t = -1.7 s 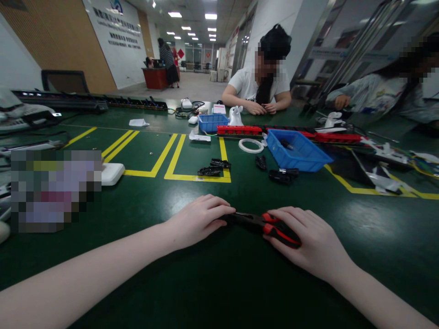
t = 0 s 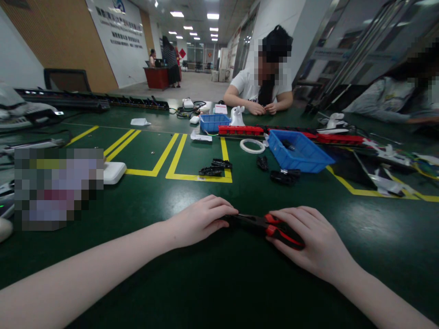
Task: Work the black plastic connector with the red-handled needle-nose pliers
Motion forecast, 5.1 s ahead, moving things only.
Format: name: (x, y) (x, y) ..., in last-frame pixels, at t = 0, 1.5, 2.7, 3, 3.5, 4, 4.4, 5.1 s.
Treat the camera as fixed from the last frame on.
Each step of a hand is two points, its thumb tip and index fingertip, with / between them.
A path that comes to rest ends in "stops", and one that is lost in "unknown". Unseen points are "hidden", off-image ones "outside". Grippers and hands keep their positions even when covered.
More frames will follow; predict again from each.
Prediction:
left hand: (224, 223)/(239, 213) (224, 222)/(240, 213) (224, 222)/(240, 214) (225, 223)/(239, 214) (223, 219)/(238, 215) (226, 228)/(235, 217) (224, 221)/(235, 217) (226, 228)/(232, 220)

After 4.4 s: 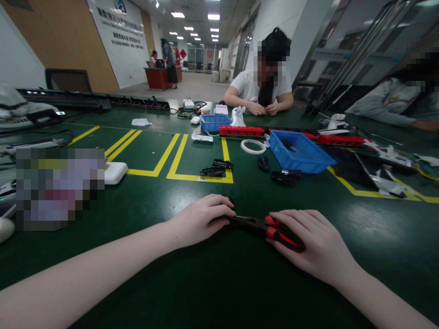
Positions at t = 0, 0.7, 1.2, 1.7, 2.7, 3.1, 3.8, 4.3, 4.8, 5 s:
black plastic connector: (228, 218) (228, 215) (224, 226) stops
left hand: (225, 221)/(236, 217) (227, 229)/(233, 221) (229, 238)/(242, 218) (232, 235)/(243, 213) (234, 242)/(235, 224) (234, 244)/(236, 224) (235, 241)/(236, 223) (234, 241)/(237, 214) (232, 235)/(234, 216) (231, 235)/(236, 216)
right hand: (275, 235)/(271, 216) (274, 235)/(269, 218) (273, 240)/(266, 219) (276, 238)/(269, 217) (274, 241)/(268, 219) (273, 243)/(265, 223) (274, 241)/(268, 220) (274, 240)/(268, 220) stops

